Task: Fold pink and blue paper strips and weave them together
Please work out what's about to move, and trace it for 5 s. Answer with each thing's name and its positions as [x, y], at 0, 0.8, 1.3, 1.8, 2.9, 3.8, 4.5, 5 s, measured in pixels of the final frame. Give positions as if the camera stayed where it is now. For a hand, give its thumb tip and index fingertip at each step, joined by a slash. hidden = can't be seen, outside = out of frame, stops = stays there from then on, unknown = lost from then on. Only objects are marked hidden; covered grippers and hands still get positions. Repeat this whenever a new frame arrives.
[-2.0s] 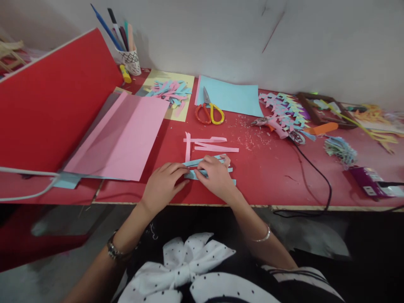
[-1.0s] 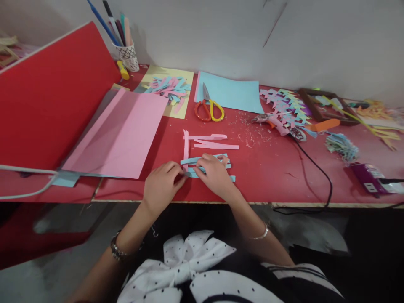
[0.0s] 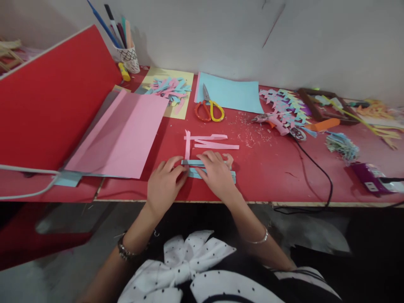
left hand: [185, 172]/[185, 171] [185, 172]/[186, 171] [185, 172]/[185, 171] [185, 171]/[184, 171] [184, 176]/[187, 170] [193, 182]/[194, 172] [193, 191]/[193, 173] [193, 189]/[193, 175]
right hand: [198, 164]/[196, 159] [197, 162]/[194, 162] [192, 161]/[185, 163] [195, 161]/[189, 164] [217, 163]/[212, 154] [222, 169]/[221, 156] [233, 162]/[226, 159] [209, 173]/[206, 171]

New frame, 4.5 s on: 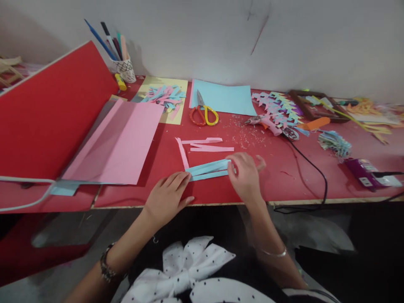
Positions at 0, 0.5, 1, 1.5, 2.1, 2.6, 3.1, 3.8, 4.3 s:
left hand: [191, 195]/[190, 177] [190, 193]/[190, 179] [189, 183]/[189, 180] [199, 178]/[190, 180] [188, 174]/[186, 180] [185, 176]/[185, 181] stops
right hand: [229, 164]/[222, 161] [206, 176]/[203, 174] [212, 175]/[210, 175] [210, 172]/[207, 173] [217, 171]/[216, 163] [213, 172]/[216, 165] [223, 170]/[218, 166] [226, 171]/[229, 157] [229, 167]/[231, 154]

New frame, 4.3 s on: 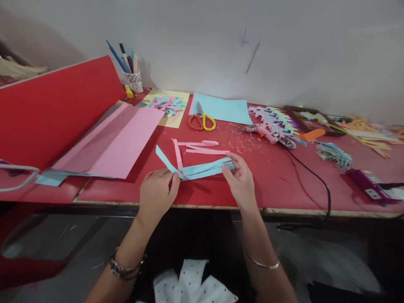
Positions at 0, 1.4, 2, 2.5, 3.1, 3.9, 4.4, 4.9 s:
bunch of blue paper strips: [202, 169] [199, 170] [199, 169] [200, 159] [198, 157] [200, 166] stops
folded pink paper strip: [208, 151] [208, 151] [208, 151] [210, 145] [213, 145] stops
left hand: [175, 173]/[178, 179] [176, 173]/[176, 182] [176, 173]/[177, 182] [186, 177]/[182, 178] [188, 172]/[181, 170] [185, 171]/[183, 175] [184, 172]/[182, 174] [183, 173]/[181, 172]
right hand: [223, 166]/[226, 154] [207, 164]/[203, 151] [196, 169]/[192, 162] [191, 177]/[185, 169] [190, 172]/[183, 167] [206, 170]/[203, 166] [205, 171]/[200, 167] [204, 161]/[195, 159]

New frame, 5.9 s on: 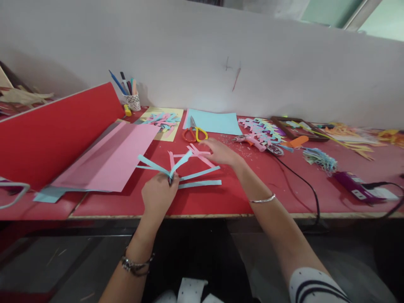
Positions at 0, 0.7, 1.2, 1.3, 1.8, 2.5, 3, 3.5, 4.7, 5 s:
bunch of blue paper strips: [182, 174] [181, 176] [175, 177] [172, 176] [174, 177] [174, 177] [175, 178] [187, 179] [197, 182] [199, 181]
folded pink paper strip: [192, 154] [202, 141] [187, 159] [183, 168] [179, 175] [179, 175] [181, 176] [182, 175] [182, 185] [182, 185]
left hand: [174, 174]/[168, 184] [175, 175]/[171, 181] [175, 175]/[170, 182] [175, 175]/[170, 182] [175, 175]/[171, 186] [176, 176]/[171, 189] [178, 175]/[172, 190] [179, 174]/[175, 183] [182, 181]/[183, 181] [181, 182]/[181, 182]
right hand: [202, 157]/[195, 150] [211, 143]/[214, 146] [192, 168]/[189, 172] [187, 179]/[184, 182] [184, 194]/[176, 197] [182, 196]/[176, 198] [182, 197]/[177, 201] [184, 198]/[178, 200] [187, 199]/[180, 200] [189, 200]/[180, 201]

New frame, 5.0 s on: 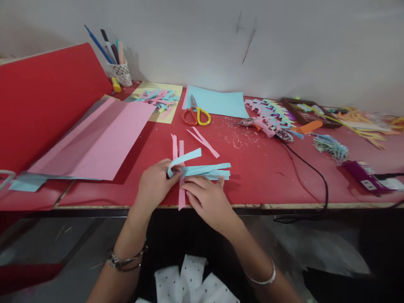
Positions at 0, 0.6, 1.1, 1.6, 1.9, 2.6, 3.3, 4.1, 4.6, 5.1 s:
bunch of blue paper strips: [201, 169] [195, 169] [196, 167] [190, 163] [190, 170] [193, 169] [191, 170] [202, 168] stops
folded pink paper strip: [182, 173] [181, 169] [181, 169] [181, 169] [181, 169] [181, 167] [181, 164] stops
left hand: [180, 170]/[181, 170] [180, 170]/[179, 171] [180, 163]/[180, 169] [178, 166]/[176, 172] [175, 165]/[178, 162] [173, 166]/[179, 159] [179, 179]/[182, 175] [180, 176]/[189, 165] [184, 174]/[184, 176] [180, 171]/[181, 176]
right hand: [190, 189]/[180, 190] [211, 171]/[207, 169] [208, 160]/[207, 166] [182, 155]/[183, 161] [192, 161]/[188, 155] [186, 189]/[181, 185] [187, 190]/[181, 184] [187, 190]/[181, 186] [190, 191]/[181, 184] [193, 188]/[192, 177]

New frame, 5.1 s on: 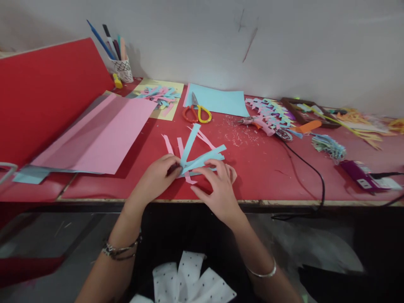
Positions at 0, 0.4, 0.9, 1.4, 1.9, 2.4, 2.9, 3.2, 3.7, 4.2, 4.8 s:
folded pink paper strip: [169, 146] [170, 146] [170, 146] [171, 146] [170, 146] [171, 146] [176, 145] stops
folded pink paper strip: [184, 160] [184, 159] [184, 159] [184, 156] [184, 157] [184, 156] [186, 151] stops
left hand: [181, 167]/[181, 171] [179, 167]/[180, 171] [176, 169]/[178, 171] [176, 168]/[179, 169] [175, 167]/[178, 170] [177, 169]/[179, 171] [176, 170]/[177, 162] [175, 169]/[179, 163] [175, 169]/[180, 164] [175, 170]/[179, 166] [175, 172]/[179, 170]
right hand: [194, 183]/[193, 173] [194, 182]/[190, 174] [187, 176]/[188, 177] [186, 175]/[184, 178] [185, 170]/[186, 171] [186, 175]/[186, 165] [187, 176]/[186, 164] [185, 175]/[187, 167] [182, 173]/[184, 167] [182, 172]/[184, 169] [187, 171]/[183, 169]

